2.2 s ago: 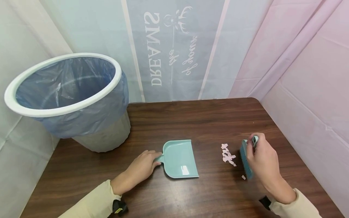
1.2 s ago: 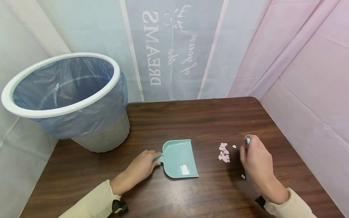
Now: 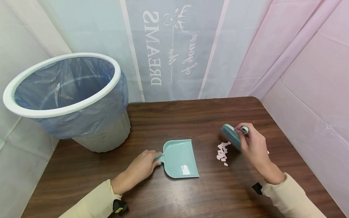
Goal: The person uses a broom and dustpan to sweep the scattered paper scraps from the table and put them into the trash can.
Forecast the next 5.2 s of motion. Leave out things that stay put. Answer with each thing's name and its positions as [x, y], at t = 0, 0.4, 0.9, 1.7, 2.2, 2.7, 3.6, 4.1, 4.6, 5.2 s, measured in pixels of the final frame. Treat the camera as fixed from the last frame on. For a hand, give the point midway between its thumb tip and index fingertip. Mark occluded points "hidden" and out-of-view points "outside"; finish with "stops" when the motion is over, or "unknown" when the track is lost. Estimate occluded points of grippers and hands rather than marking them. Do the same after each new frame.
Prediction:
teal hand brush: [233, 136] [225, 138] [223, 146] [237, 150] [237, 150] [232, 152] [218, 150] [211, 152] [204, 153] [192, 151]
larger pile of pink paper scraps: [222, 152] [223, 152] [222, 157] [222, 158] [222, 158] [222, 158] [214, 158] [208, 158] [199, 159] [186, 159]
right hand: [242, 130] [234, 137] [235, 144] [246, 136] [245, 138] [239, 140] [223, 142] [217, 140] [210, 141] [198, 142]

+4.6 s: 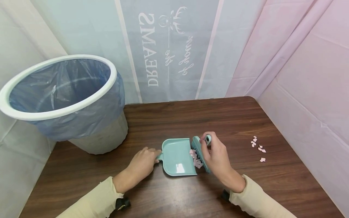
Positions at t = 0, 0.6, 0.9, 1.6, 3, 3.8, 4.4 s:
mint green dustpan: [178, 157] [178, 158] [177, 158] [177, 157] [176, 158] [173, 146] [163, 124]
teal hand brush: [201, 153] [188, 152] [195, 151] [208, 149] [230, 150] stops
larger pile of pink paper scraps: [196, 159] [184, 159] [180, 162] [180, 162] [180, 162] [175, 150] [167, 129]
left hand: [161, 159] [161, 159] [161, 159] [161, 159] [161, 158] [154, 148] [137, 127]
right hand: [206, 141] [195, 142] unknown

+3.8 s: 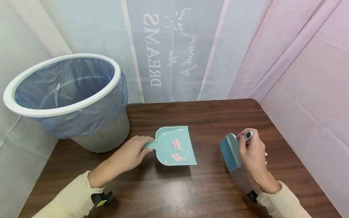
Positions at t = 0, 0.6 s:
mint green dustpan: [174, 146] [166, 124]
larger pile of pink paper scraps: [177, 151] [170, 129]
left hand: [156, 148] [140, 126]

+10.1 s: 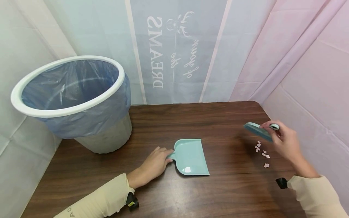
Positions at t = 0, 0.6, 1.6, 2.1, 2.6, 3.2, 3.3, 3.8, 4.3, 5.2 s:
teal hand brush: [260, 131] [262, 139] [259, 153] [244, 152] [230, 150] [227, 137] [225, 135] [224, 137] [227, 144] [231, 154]
smaller pile of pink paper scraps: [263, 153] [262, 152] [256, 159] [239, 157] [224, 158] [222, 157] [222, 157] [222, 157] [222, 158] [224, 163]
right hand: [270, 128] [275, 135] [267, 139] [251, 137] [240, 133] [234, 128] [233, 130] [234, 134] [239, 137] [241, 143]

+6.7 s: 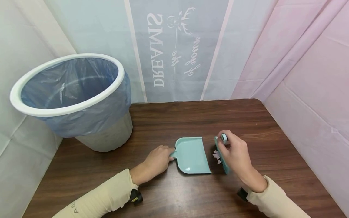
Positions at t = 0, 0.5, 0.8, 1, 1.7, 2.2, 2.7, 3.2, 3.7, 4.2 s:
teal hand brush: [221, 154] [210, 151] [207, 147] [208, 147] [206, 144] [212, 142] [210, 146] [208, 151] [216, 151] [210, 149]
smaller pile of pink paper scraps: [217, 156] [201, 157] [195, 157] stops
right hand: [223, 140] [215, 135] [219, 131] stops

